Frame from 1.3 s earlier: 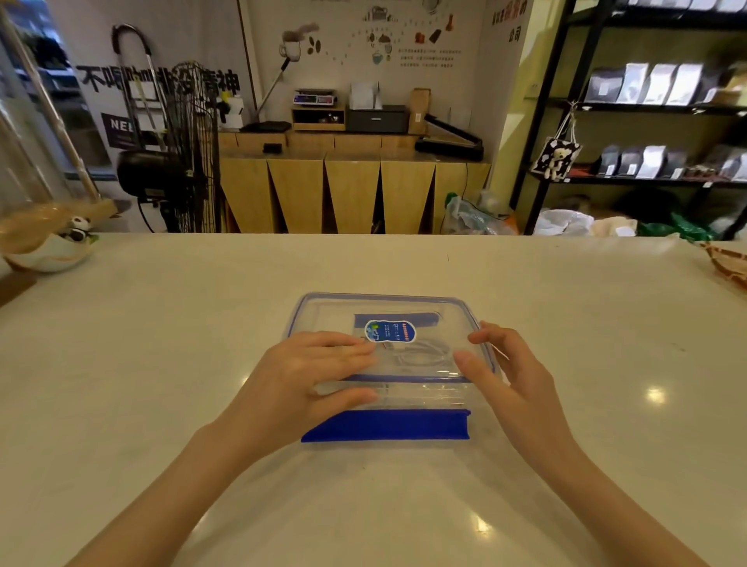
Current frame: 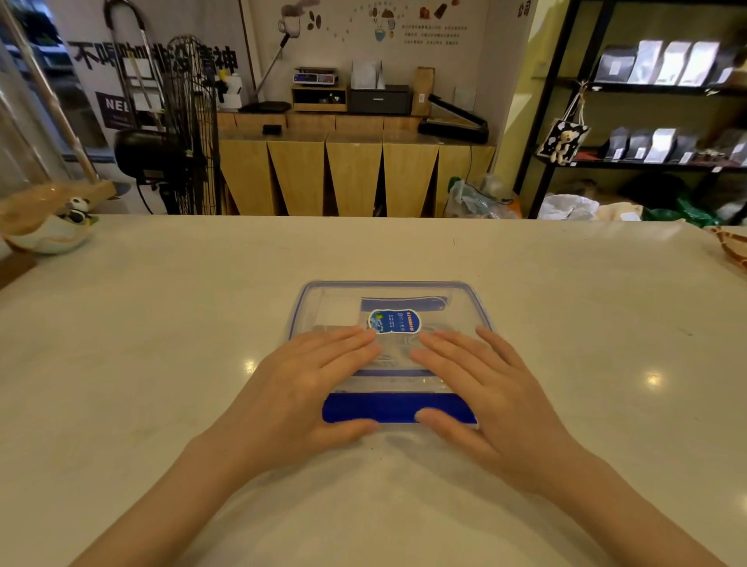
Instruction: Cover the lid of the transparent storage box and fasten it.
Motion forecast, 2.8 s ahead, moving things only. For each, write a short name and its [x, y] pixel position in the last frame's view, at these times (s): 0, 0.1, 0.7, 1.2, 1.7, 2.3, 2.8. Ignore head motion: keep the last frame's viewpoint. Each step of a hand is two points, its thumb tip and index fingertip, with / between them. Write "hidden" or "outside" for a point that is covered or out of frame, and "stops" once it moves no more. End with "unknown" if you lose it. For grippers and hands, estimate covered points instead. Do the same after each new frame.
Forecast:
left hand: [382, 424]/[380, 347] [375, 437]/[377, 346] [375, 398]/[381, 337] [370, 379]/[381, 341] [359, 272]/[357, 262] [360, 281]/[356, 282] [358, 277]/[356, 277]
right hand: [420, 396]/[412, 347] [413, 423]/[412, 351] [434, 388]/[411, 345] [436, 368]/[410, 351] [412, 275]/[407, 264] [408, 280]/[407, 282] [414, 278]/[408, 276]

